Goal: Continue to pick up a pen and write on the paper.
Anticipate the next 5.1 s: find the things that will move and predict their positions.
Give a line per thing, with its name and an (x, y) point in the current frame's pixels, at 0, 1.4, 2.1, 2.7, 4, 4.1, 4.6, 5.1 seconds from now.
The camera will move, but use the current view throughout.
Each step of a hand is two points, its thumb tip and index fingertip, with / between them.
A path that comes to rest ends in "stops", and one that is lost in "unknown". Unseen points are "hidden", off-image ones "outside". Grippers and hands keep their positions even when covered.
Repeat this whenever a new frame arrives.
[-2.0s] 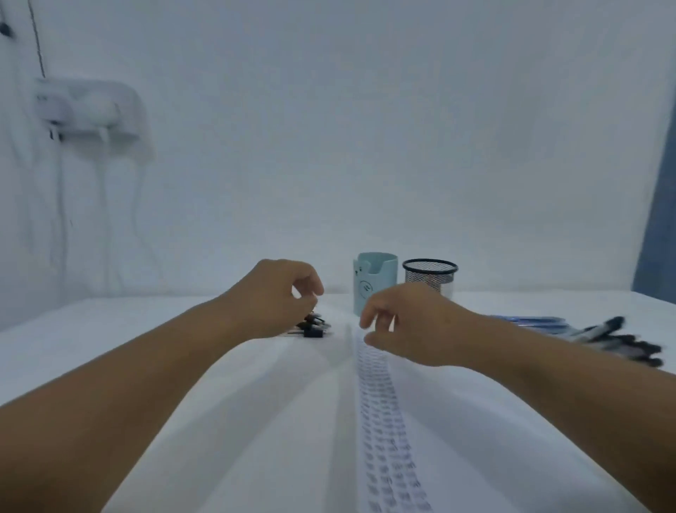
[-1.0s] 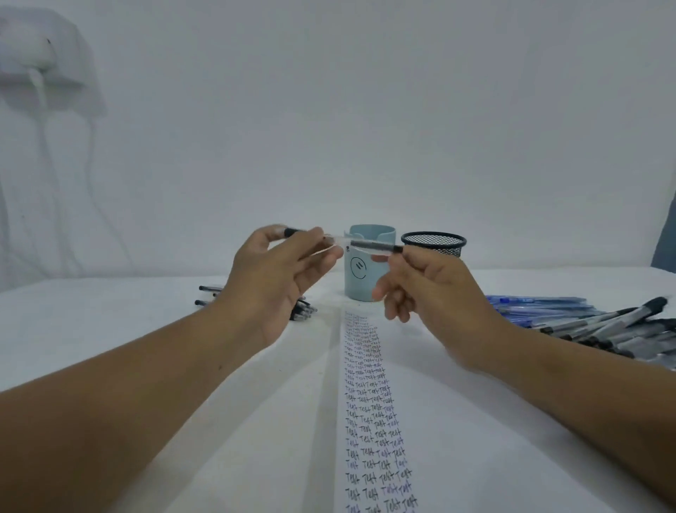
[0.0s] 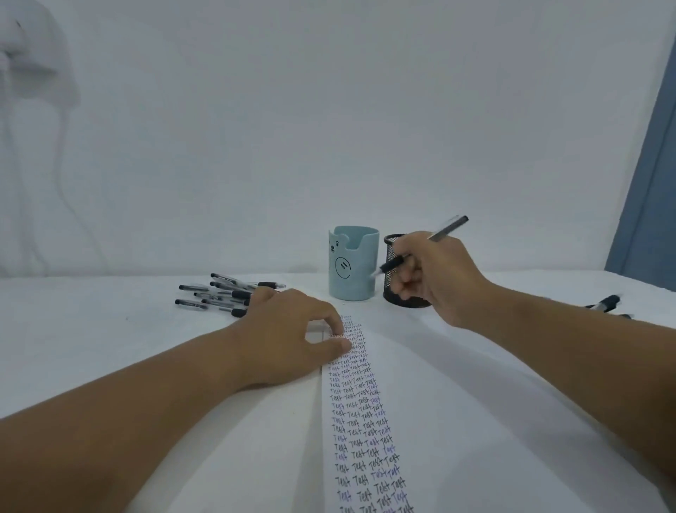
clear pen with black grip: (419, 246) (388, 270) (388, 269) (389, 267) (423, 270) (417, 279) (541, 313) hidden
left hand: (355, 339)/(340, 334) (348, 337)/(338, 329) (349, 336)/(340, 327) (348, 336)/(339, 328) (356, 337)/(340, 332) (355, 331)/(339, 333) (373, 349)/(348, 333) (340, 310)/(340, 308)
right hand: (395, 253)/(397, 256) (353, 306)/(368, 311) (357, 306)/(373, 311) (358, 302)/(373, 305) (424, 268)/(412, 293) (423, 278)/(415, 298) (575, 299)/(556, 299) (479, 277)/(458, 287)

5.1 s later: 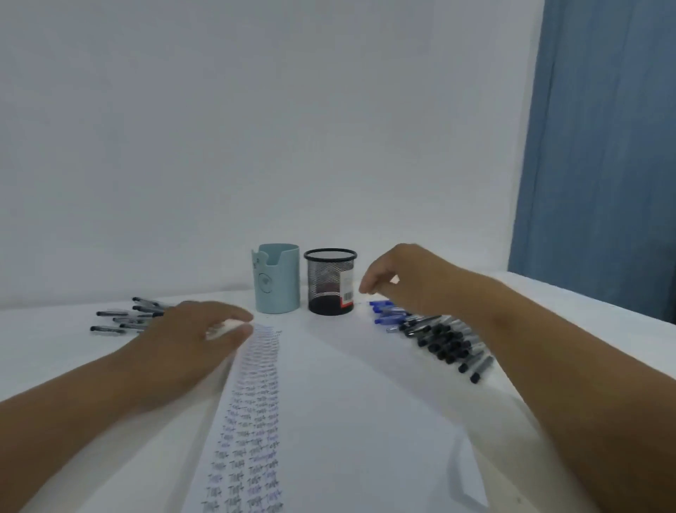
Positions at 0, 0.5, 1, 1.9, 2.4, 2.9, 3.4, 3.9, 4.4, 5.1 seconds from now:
clear pen with black grip: hidden (152, 333) (209, 267) (275, 292) (316, 269) (308, 283) stops
left hand: (251, 321)/(255, 319) (156, 339)/(164, 334) (186, 265)/(177, 262) (247, 317)/(242, 316) (254, 359)/(251, 350) (252, 360)/(251, 350) (252, 358)/(250, 351) (253, 359)/(253, 349) (253, 357)/(250, 351) (255, 360)/(255, 348)
right hand: (378, 283)/(362, 293) (263, 328)/(249, 341) (254, 299)/(241, 305) (245, 284)/(256, 298) (274, 287)/(288, 291) (278, 313)/(291, 312) (280, 315)/(291, 310) (281, 314)/(291, 314) (282, 313)/(294, 313) (281, 308)/(295, 312)

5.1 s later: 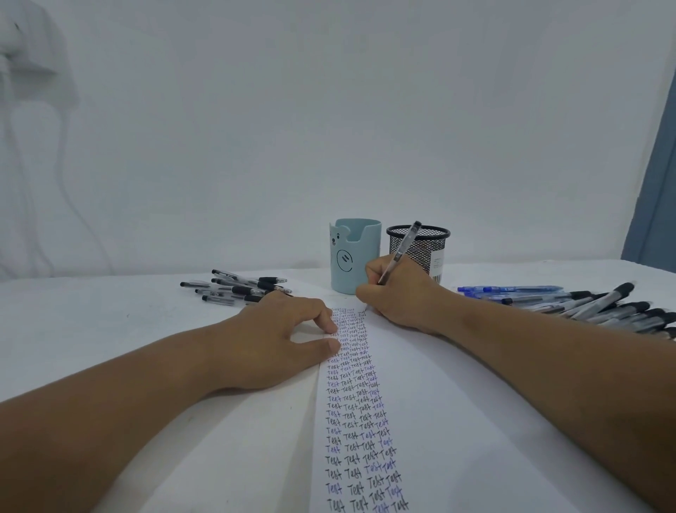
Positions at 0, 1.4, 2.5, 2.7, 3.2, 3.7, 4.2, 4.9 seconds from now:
clear pen with black grip: (393, 263) (403, 273) hidden hidden hidden hidden hidden hidden
clear pen with black grip: hidden hidden hidden hidden (242, 301) (241, 252) (358, 240) (399, 247)
clear pen with black grip: hidden hidden hidden hidden hidden (260, 314) (260, 314) (298, 311)
left hand: (346, 345)/(341, 331) (343, 343)/(338, 332) (305, 297)/(311, 291) (238, 301)/(260, 292) (232, 306)/(239, 300) (235, 222)/(236, 213) (325, 288)/(319, 290) (288, 317)/(304, 319)
right hand: (361, 288)/(378, 293) (412, 272)/(400, 272) (388, 308)/(373, 310) (353, 340)/(344, 338) (339, 324)/(363, 334) (339, 324)/(351, 334) (404, 207)/(359, 234) (415, 198)/(401, 241)

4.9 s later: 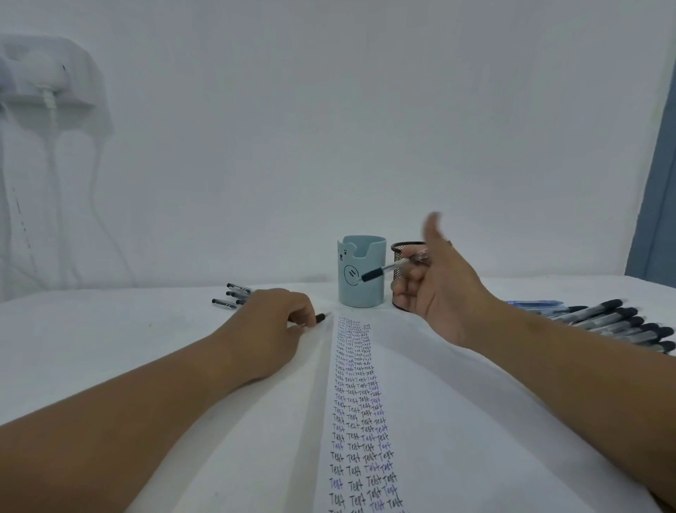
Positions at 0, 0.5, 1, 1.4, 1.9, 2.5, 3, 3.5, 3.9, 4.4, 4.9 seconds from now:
clear pen with black grip: (401, 263) (413, 263) (396, 278) (394, 278) (394, 278) (396, 279) (399, 277) (407, 235) (432, 273) (545, 320) hidden
left hand: (298, 328)/(313, 330) (358, 347)/(360, 338) (358, 351)/(361, 337) (358, 350)/(360, 336) (360, 350)/(357, 341) (358, 348)/(356, 340) (357, 349)/(356, 341) (369, 353)/(354, 335) (368, 342)/(365, 330) (386, 374)/(377, 333) (380, 371)/(376, 333)
right hand: (416, 219)/(404, 258) (370, 278)/(376, 286) (363, 303)/(379, 303) (361, 306)/(377, 307) (364, 306)/(378, 306) (366, 303)/(381, 306) (367, 296)/(384, 303) (399, 233)/(390, 254) (430, 276)/(422, 279) (584, 305)/(561, 306) (573, 290)/(535, 299)

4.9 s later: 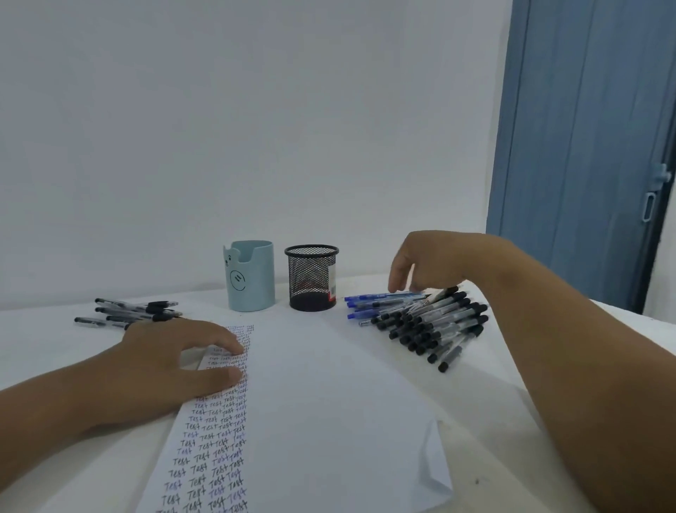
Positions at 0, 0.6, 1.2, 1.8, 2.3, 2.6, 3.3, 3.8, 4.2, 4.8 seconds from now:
clear pen with black grip: hidden (162, 341) (124, 282) (160, 291) (298, 273) (287, 281) (286, 282) (288, 281) (289, 280) (293, 273)
left hand: (240, 370)/(246, 334) (139, 352)/(157, 343) (98, 253)/(107, 247) (106, 256)/(107, 265) (232, 355)/(234, 343) stops
right hand: (419, 281)/(392, 291) (270, 343)/(258, 347) (237, 348)/(265, 336) (192, 315)/(202, 299) (262, 285)/(262, 298) (247, 306)/(268, 309) (255, 308)/(271, 309) (261, 307)/(274, 307) (263, 304)/(274, 306) (251, 275)/(276, 301)

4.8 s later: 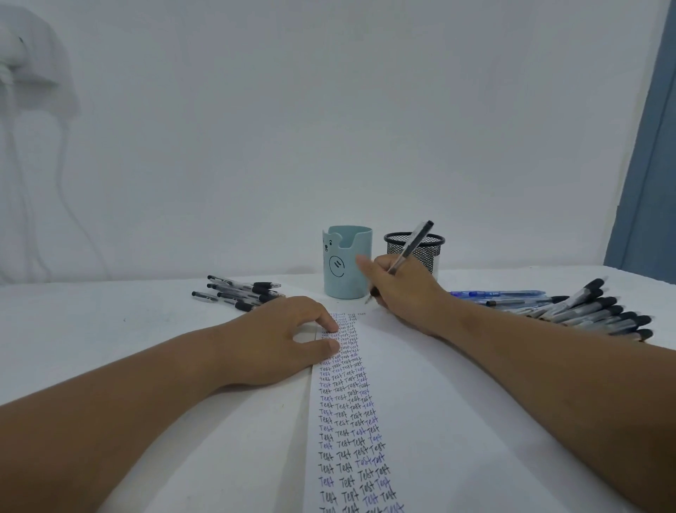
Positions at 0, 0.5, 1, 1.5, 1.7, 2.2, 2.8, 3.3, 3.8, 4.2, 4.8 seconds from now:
clear pen with black grip: (399, 261) (375, 233) (434, 285) (534, 310) (535, 312) hidden hidden hidden hidden hidden hidden
clear pen with black grip: hidden hidden hidden hidden hidden hidden (260, 288) (344, 245) (365, 252) (399, 271) (395, 274)
left hand: (339, 341)/(338, 328) (340, 340)/(341, 328) (348, 316)/(353, 319) (359, 343)/(363, 316) (359, 346)/(360, 317) (253, 307)/(278, 290) (255, 280)/(266, 284) (296, 270)/(295, 270) (334, 285)/(328, 285) (346, 340)/(342, 329) (345, 340)/(340, 328)
right hand: (355, 262)/(380, 291) (377, 232)/(372, 243) (434, 291)/(424, 283) (569, 308)/(546, 301) (578, 312)/(535, 302) (364, 331)/(353, 326) (346, 330)/(355, 332) (391, 223)/(348, 245) (356, 228)/(354, 258) (360, 283)/(362, 295) (359, 304)/(371, 304)

